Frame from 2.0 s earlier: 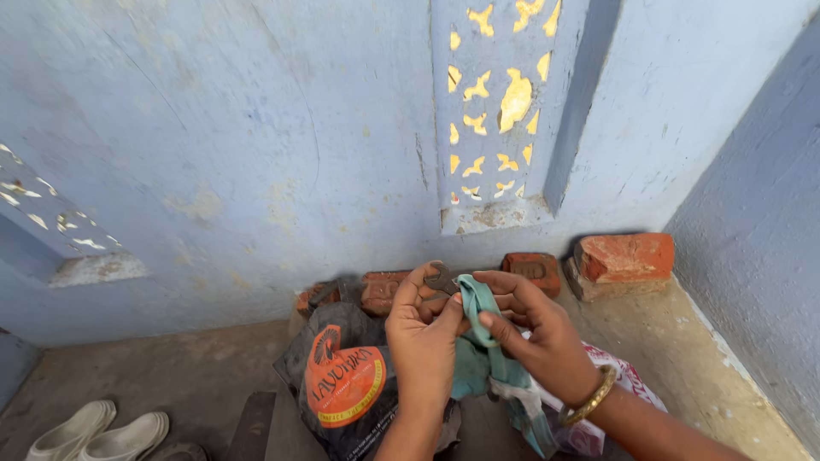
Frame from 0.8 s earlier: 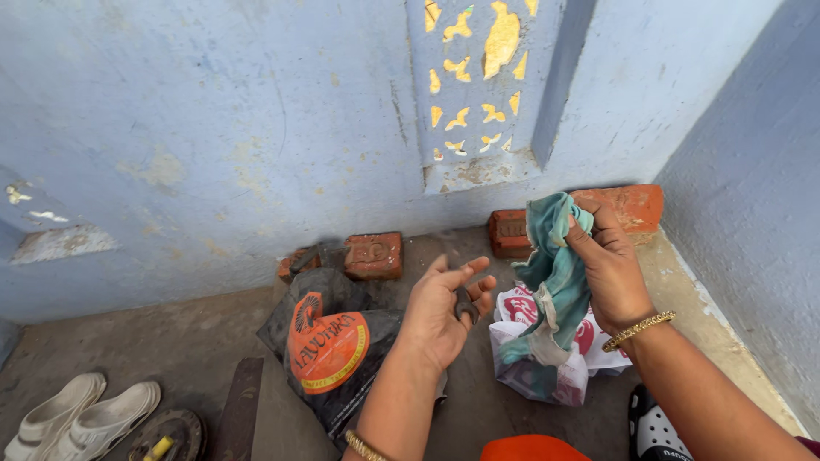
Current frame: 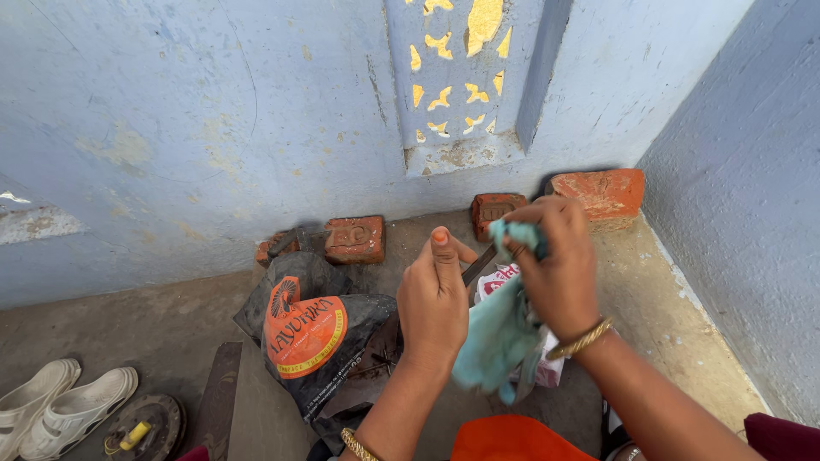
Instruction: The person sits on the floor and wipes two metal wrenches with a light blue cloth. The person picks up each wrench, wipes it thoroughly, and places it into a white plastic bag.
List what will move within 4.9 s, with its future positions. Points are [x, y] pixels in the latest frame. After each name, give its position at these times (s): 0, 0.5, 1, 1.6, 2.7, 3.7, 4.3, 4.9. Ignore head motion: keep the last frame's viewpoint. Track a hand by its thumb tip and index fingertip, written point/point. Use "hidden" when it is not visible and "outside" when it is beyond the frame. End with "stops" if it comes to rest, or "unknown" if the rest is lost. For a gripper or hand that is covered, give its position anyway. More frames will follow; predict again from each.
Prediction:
dark metal wrench: [477, 266] [474, 261] [479, 230] [489, 256] [486, 250] [477, 235] [497, 242] [507, 249]
light blue cloth: [500, 314] [490, 314] [545, 266] [539, 268] [511, 286] [559, 272] [556, 269] [537, 267]
left hand: [443, 234]/[470, 265] [457, 226]/[457, 235] [477, 233]/[472, 245] [479, 246]/[500, 264] [451, 241]/[488, 227] [476, 271]/[475, 210] [490, 277]/[495, 217] [505, 257]/[513, 292]
right hand: [506, 239]/[516, 216] [488, 253]/[501, 238] [533, 216]/[548, 198] [543, 211]/[539, 195] [502, 225]/[518, 211] [571, 183]/[580, 180] [590, 173]/[586, 175] [542, 200]/[558, 172]

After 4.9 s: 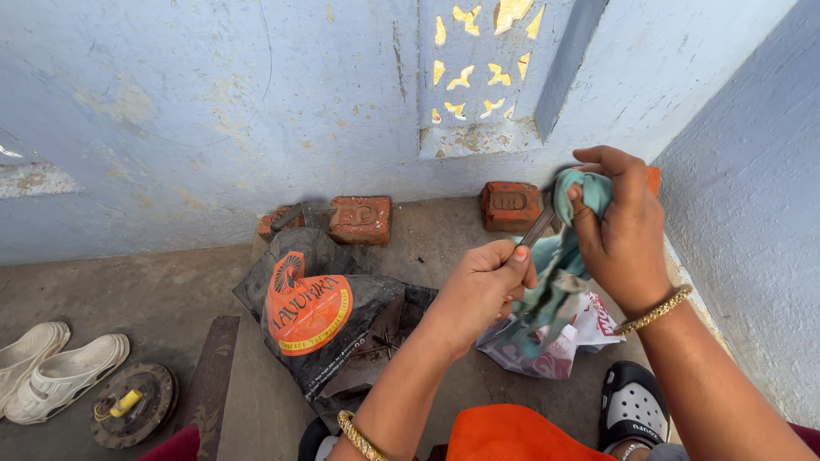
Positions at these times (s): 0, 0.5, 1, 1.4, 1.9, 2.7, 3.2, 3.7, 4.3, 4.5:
dark metal wrench: [532, 236] [506, 239] [501, 235] [566, 236] [489, 241] [420, 243] [443, 226] [438, 230] [424, 234] [423, 246]
light blue cloth: [561, 256] [521, 258] [589, 255] [557, 220] [542, 255] [477, 325] [480, 306] [496, 306] [473, 320] [496, 310]
left hand: [529, 244]/[534, 280] [491, 235]/[509, 247] [490, 231]/[501, 248] [535, 239]/[538, 290] [482, 226]/[505, 212] [411, 214]/[424, 194] [434, 208]/[454, 191] [418, 198]/[428, 191] [407, 201]/[421, 190] [395, 209]/[427, 202]
right hand: [573, 187]/[594, 158] [514, 225]/[532, 185] [638, 152]/[642, 141] [591, 172]/[571, 163] [539, 204]/[551, 191] [472, 300]/[466, 289] [457, 279]/[458, 270] [477, 265]/[479, 256] [462, 290]/[475, 282] [475, 280]/[487, 272]

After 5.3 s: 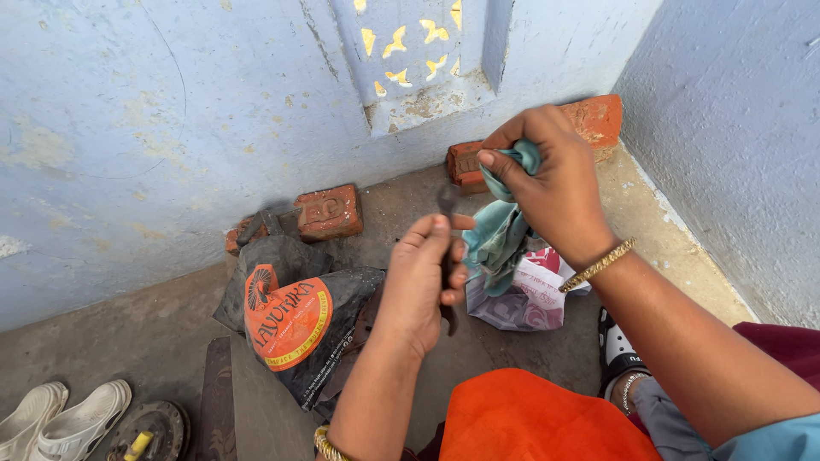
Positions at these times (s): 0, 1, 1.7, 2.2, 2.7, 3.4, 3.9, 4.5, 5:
dark metal wrench: [447, 261] [444, 285] [419, 250] [418, 253] [366, 242] [473, 269] [448, 224] [380, 230] [404, 234]
light blue cloth: [500, 224] [472, 249] [479, 238] [444, 281] [419, 328] [482, 250] [467, 274] [449, 303] [419, 300]
left hand: [443, 217]/[469, 223] [438, 213]/[457, 231] [411, 199]/[418, 213] [400, 199]/[407, 208] [320, 200]/[366, 193] [419, 209]/[485, 190] [388, 228]/[437, 190] [314, 208]/[370, 182] [347, 207]/[409, 189]
right hand: [479, 160]/[498, 149] [440, 204]/[461, 191] [456, 185]/[480, 178] [405, 248]/[430, 240] [396, 280]/[406, 271] [482, 166]/[471, 146] [439, 238]/[452, 202] [411, 240]/[427, 217] [387, 272]/[397, 255]

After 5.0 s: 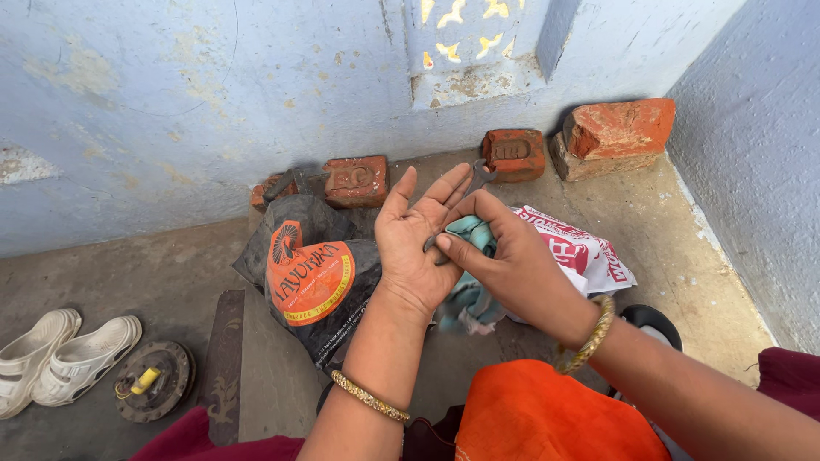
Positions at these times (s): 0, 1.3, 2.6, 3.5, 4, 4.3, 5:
dark metal wrench: [457, 211] [452, 227] [464, 203] [438, 197] [482, 203] [489, 203] [459, 189]
light blue cloth: [469, 279] [466, 294] [491, 229] [475, 240] [507, 229] [512, 215] [475, 268]
left hand: [404, 175]/[469, 165] [410, 173]/[472, 163] [423, 160]/[481, 148] [436, 174]/[431, 135] [481, 181]/[476, 142] [487, 182]/[488, 136] [452, 169]/[448, 117]
right hand: [440, 246]/[451, 231] [465, 220]/[477, 199] [461, 235]/[474, 209] [446, 242]/[458, 217] [499, 175]/[514, 159] [500, 185]/[516, 174] [459, 228]/[471, 210]

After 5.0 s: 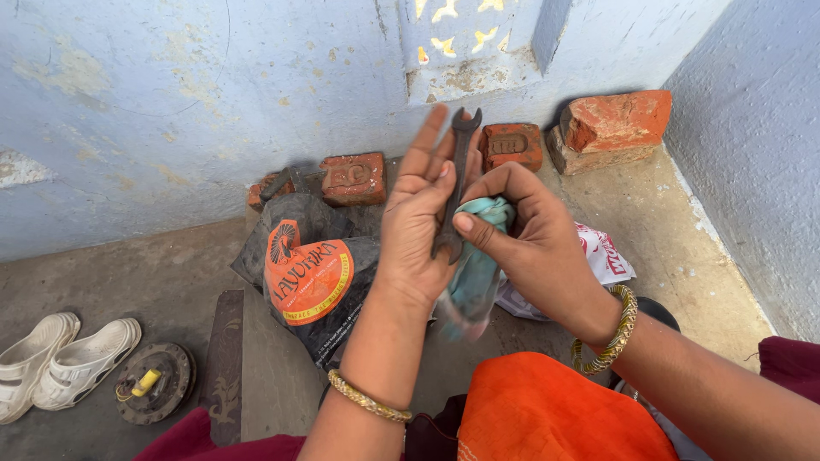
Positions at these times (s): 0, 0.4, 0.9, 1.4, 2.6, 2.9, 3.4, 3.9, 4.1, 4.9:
dark metal wrench: [457, 183] [458, 194] [474, 207] [470, 197] [485, 199] [491, 207] [483, 221] [506, 218] [489, 211] [498, 170]
light blue cloth: [474, 262] [487, 239] [513, 234] [495, 245] [524, 261] [524, 198] [507, 284] [538, 208] [508, 266] [515, 263]
left hand: [450, 163]/[445, 111] [406, 163]/[465, 145] [397, 154]/[505, 142] [386, 156]/[490, 132] [463, 190]/[504, 136] [478, 178]/[511, 137] [439, 159]/[498, 141] [448, 155]/[514, 131] [442, 151]/[485, 126] [456, 152]/[486, 119]
right hand: [457, 222]/[469, 204] [458, 224]/[477, 199] [494, 188]/[515, 175] [463, 218]/[483, 201] [545, 144]/[540, 146] [512, 167]/[533, 156] [491, 201]/[509, 183] [518, 171]/[543, 152] [493, 196]/[513, 177] [494, 207]/[505, 190]

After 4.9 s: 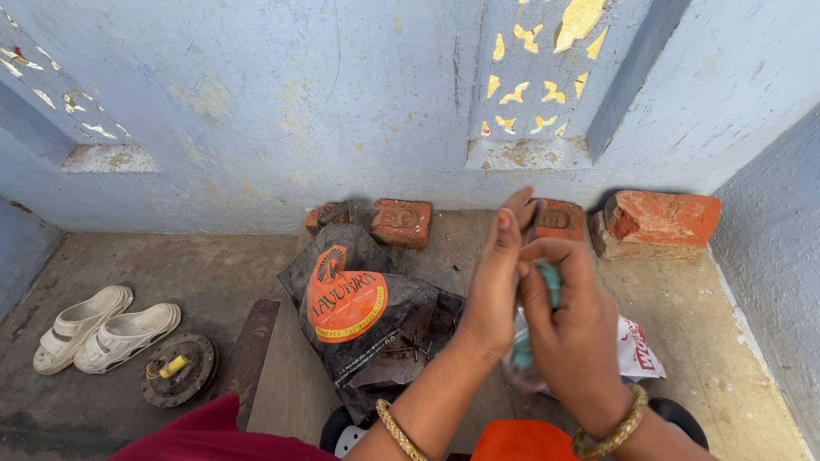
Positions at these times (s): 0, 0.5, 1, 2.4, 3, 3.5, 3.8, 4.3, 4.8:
dark metal wrench: [529, 237] [563, 280] hidden [523, 259] [513, 255] [499, 283] [518, 266] [523, 244] [520, 245]
light blue cloth: [532, 320] [571, 309] [530, 336] [515, 371] [577, 320] [535, 310] [548, 304] [514, 286] [545, 334]
left hand: [496, 216]/[527, 192] [527, 231]/[582, 208] [499, 220]/[521, 189] [476, 213]/[517, 188] [449, 219]/[509, 209] [463, 221]/[528, 209] [464, 221]/[535, 209] [459, 212]/[527, 202] [530, 239]/[535, 190]
right hand: [521, 268]/[533, 255] [581, 215]/[594, 208] [528, 259]/[530, 248] [518, 277]/[516, 258] [586, 218]/[575, 206] [514, 286]/[514, 247] [548, 236]/[559, 213] [491, 292]/[501, 265] [565, 265]/[557, 237]

